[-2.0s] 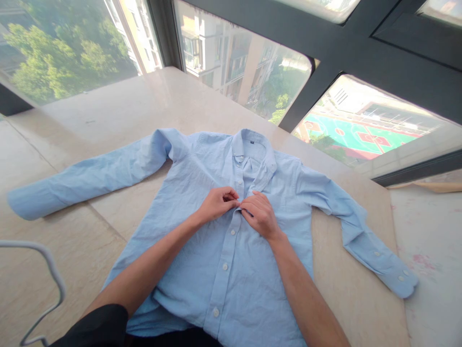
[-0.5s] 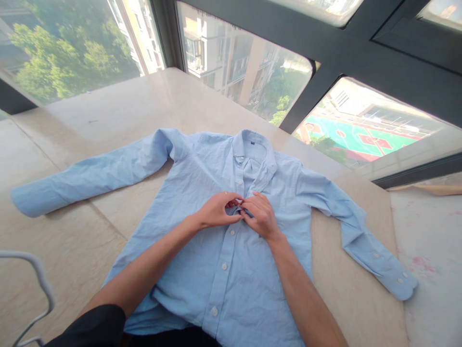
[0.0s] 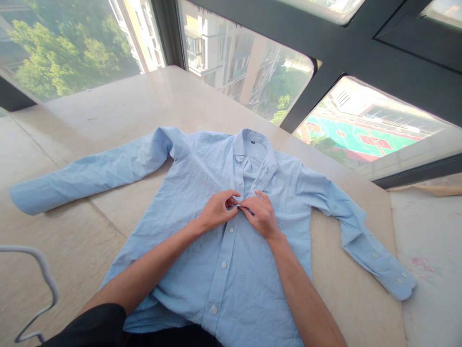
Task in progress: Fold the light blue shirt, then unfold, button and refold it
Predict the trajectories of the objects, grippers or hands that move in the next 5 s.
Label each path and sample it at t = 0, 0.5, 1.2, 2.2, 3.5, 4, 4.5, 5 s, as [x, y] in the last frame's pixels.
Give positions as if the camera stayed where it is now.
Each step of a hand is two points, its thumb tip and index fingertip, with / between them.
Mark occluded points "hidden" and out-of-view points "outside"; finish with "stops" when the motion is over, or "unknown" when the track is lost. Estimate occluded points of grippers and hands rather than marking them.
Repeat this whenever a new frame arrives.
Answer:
left hand: [235, 209]/[241, 198] [235, 208]/[239, 200] [238, 203]/[238, 198] [239, 203]/[238, 198] [234, 204]/[231, 206] [233, 202]/[235, 197] unknown
right hand: [243, 205]/[239, 208] [246, 204]/[238, 207] [249, 202]/[246, 199] [239, 208]/[239, 212] [238, 205]/[241, 209] [273, 193]/[273, 188] [278, 189]/[280, 181] [280, 182]/[287, 172]

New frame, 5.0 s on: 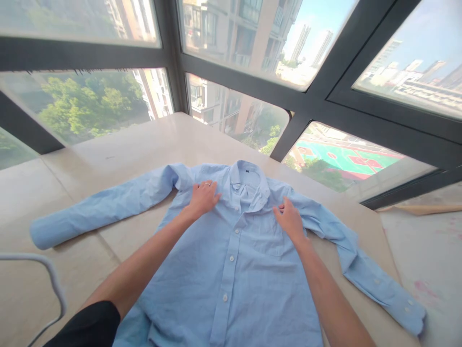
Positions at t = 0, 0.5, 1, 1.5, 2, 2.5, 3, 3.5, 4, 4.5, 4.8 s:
left hand: [221, 193]/[217, 186] [222, 187]/[221, 176] [220, 184]/[214, 175] [223, 186]/[215, 175] [223, 186]/[215, 175] [220, 183]/[214, 175] [221, 183]/[215, 177] [226, 193]/[232, 190] [236, 205]/[244, 197] [237, 205]/[241, 206] [238, 205]/[239, 207]
right hand: [275, 207]/[281, 198] [276, 199]/[282, 196] [279, 191]/[287, 180] [275, 184]/[272, 186] [273, 184]/[273, 187] [280, 178]/[280, 179] [277, 180]/[275, 176] [269, 206]/[258, 194] [249, 200]/[241, 198] [246, 205]/[239, 206] [247, 205]/[243, 208]

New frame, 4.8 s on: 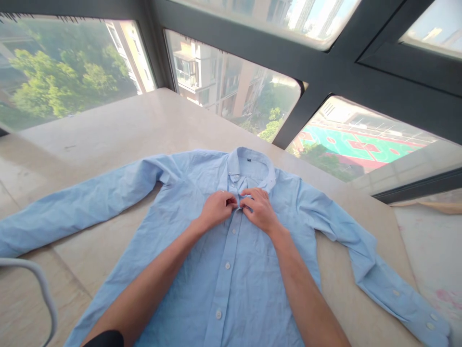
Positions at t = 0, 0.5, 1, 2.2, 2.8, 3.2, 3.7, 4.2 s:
left hand: [234, 204]/[236, 207] [235, 204]/[238, 208] [234, 203]/[239, 207] [236, 200]/[239, 205] [233, 205]/[242, 206] [235, 209]/[242, 195] [235, 208]/[240, 202] [234, 207]/[238, 203]

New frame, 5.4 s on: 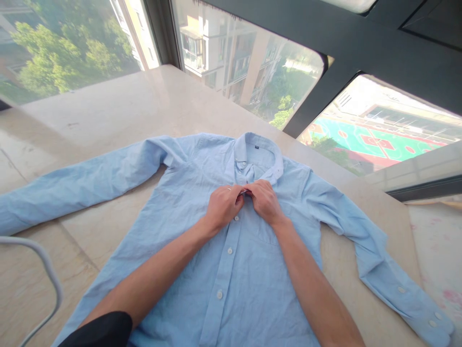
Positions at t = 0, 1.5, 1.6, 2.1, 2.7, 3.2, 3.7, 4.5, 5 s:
right hand: [251, 190]/[241, 189] [248, 193]/[240, 183] [249, 193]/[240, 183] [250, 193]/[244, 183] [253, 193]/[246, 185] [253, 192]/[246, 184] [249, 195]/[247, 199] [243, 194]/[244, 196] [242, 193]/[244, 196]

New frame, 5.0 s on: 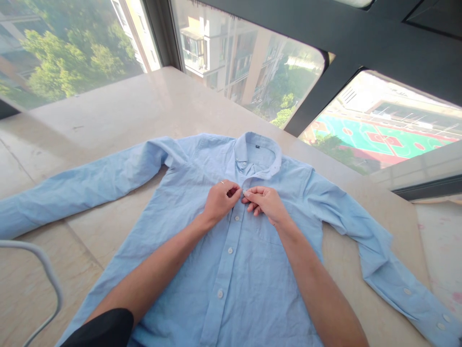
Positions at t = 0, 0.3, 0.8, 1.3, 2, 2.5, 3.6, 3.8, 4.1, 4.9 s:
light blue shirt: [230, 253] [229, 253] [230, 251] [231, 238] stops
left hand: [239, 191]/[241, 194] [239, 191]/[240, 191] [240, 191]/[238, 180] [239, 160]/[250, 157] [249, 153]/[251, 146] [243, 168]/[247, 162] [247, 153]/[249, 148] [243, 156]/[246, 145] [241, 171]/[243, 173] [245, 170]/[248, 172]
right hand: [243, 193]/[244, 196] [248, 190]/[248, 194] [265, 179]/[269, 172] [264, 181]/[269, 172] [264, 182]/[268, 172] [260, 168]/[264, 157] [256, 155]/[253, 156] [258, 157]/[252, 154] [254, 169]/[239, 163] [253, 171]/[247, 173]

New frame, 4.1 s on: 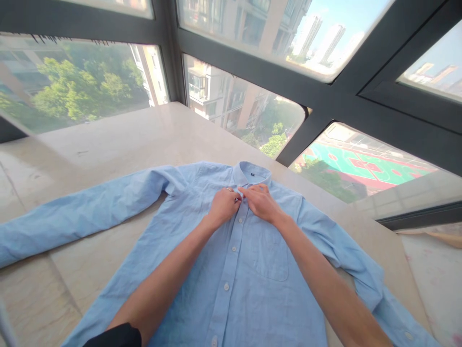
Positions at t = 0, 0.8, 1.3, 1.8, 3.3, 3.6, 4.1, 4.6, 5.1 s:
right hand: [251, 198]/[237, 192] [250, 200]/[244, 201] [250, 200]/[243, 200] [252, 199]/[246, 198] [250, 200]/[245, 199] [250, 199]/[244, 199] [251, 199]/[247, 195] [252, 199]/[247, 190] [251, 196]/[252, 199]

